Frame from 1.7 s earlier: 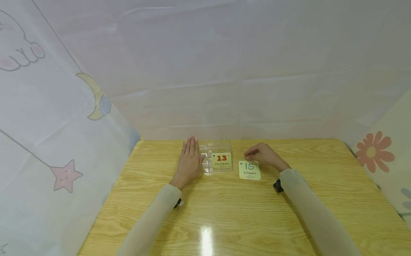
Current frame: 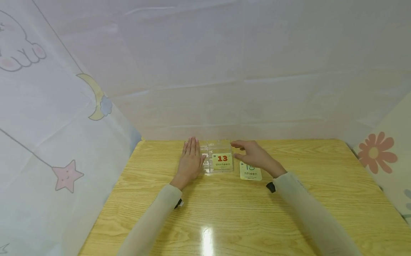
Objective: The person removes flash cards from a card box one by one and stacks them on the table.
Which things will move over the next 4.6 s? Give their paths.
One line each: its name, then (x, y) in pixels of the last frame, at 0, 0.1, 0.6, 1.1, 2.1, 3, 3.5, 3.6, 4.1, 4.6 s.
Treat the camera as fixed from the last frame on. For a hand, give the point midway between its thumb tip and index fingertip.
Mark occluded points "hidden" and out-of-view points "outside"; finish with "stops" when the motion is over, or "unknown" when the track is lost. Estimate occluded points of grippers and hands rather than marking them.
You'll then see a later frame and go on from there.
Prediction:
right hand: (236, 150) (235, 150) (229, 155) (225, 157) stops

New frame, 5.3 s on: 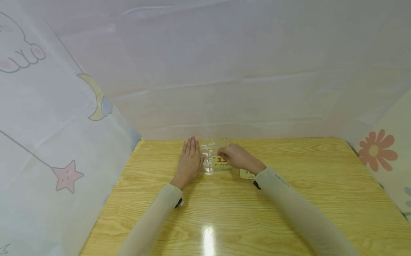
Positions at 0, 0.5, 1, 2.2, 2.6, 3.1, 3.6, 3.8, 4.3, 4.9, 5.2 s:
yellow flash card with red 13: (221, 162) (221, 160) (222, 158) (229, 155) (234, 157) (241, 160) (247, 166) (248, 167) stops
right hand: (224, 157) (224, 156) (224, 152) (234, 146) (239, 147) (245, 150) (251, 156) (252, 156) stops

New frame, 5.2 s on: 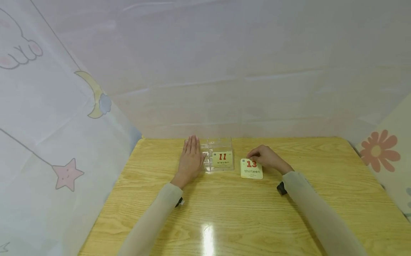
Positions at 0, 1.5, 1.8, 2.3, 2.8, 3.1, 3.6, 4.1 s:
right hand: (254, 159) (250, 155) (249, 153) (245, 150) (242, 148) (240, 148) (235, 150) (230, 153)

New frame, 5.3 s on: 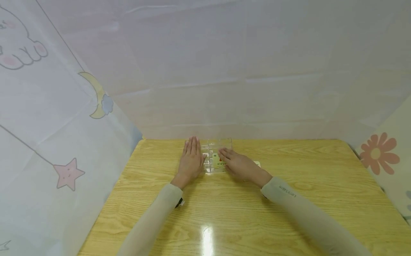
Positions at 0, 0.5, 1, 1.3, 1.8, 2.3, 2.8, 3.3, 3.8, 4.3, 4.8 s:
right hand: (227, 160) (226, 161) (226, 159) (226, 160) (226, 161) (226, 159) (224, 159) (223, 159) (223, 159) (223, 156) (224, 152)

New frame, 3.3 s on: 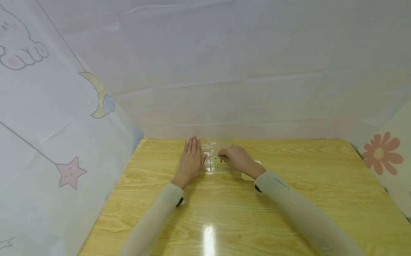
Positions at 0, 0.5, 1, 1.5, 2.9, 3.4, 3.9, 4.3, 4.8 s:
yellow flash card with red 11: (221, 162) (221, 163) (221, 161) (222, 159) (232, 161) (240, 165) (247, 168) (250, 170) (249, 171)
right hand: (224, 158) (224, 158) (223, 156) (224, 151) (236, 150) (244, 153) (250, 157) (254, 160) (253, 160)

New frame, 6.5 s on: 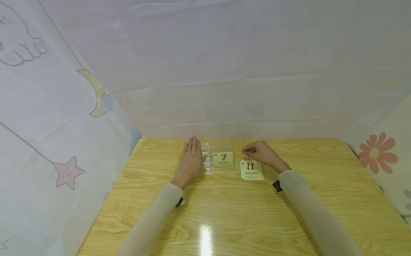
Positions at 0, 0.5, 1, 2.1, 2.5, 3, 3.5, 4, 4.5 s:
right hand: (247, 153) (243, 152) (236, 154) (226, 161) stops

